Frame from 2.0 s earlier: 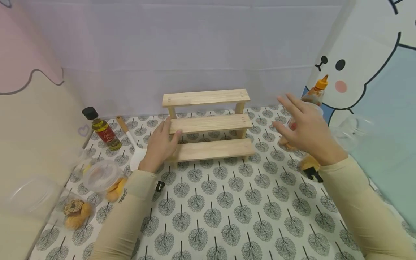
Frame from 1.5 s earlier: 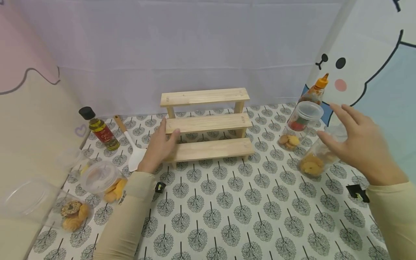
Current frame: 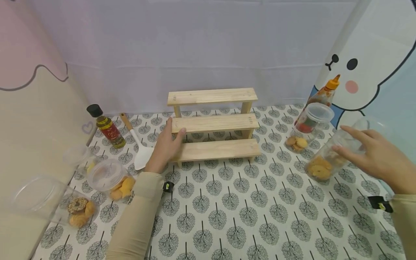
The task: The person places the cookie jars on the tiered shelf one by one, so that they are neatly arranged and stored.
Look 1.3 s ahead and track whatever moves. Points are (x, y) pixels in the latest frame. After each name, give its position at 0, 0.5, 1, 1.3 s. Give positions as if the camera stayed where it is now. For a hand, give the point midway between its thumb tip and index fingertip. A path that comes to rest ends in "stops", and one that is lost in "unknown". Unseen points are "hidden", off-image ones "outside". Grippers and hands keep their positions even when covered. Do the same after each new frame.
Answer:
tall clear jar of round cookies: (333, 155) (332, 155) (315, 138) (297, 113)
right hand: (337, 136) (337, 136) (322, 113) (306, 86)

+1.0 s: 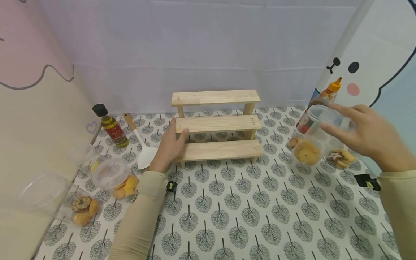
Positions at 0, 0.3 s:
tall clear jar of round cookies: (318, 138) (301, 113)
right hand: (324, 115) (308, 87)

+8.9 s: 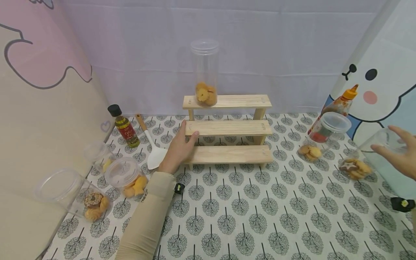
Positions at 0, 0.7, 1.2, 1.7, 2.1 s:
tall clear jar with star cookie: hidden (373, 154) (381, 148) (377, 136) hidden

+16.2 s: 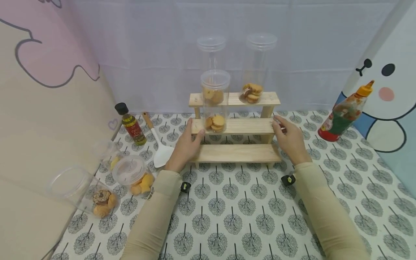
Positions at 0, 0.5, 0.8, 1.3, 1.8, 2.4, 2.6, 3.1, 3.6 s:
left hand: (195, 122) (195, 122) (195, 123) (194, 131) (142, 151) (75, 173) (76, 176) (81, 178) (81, 177)

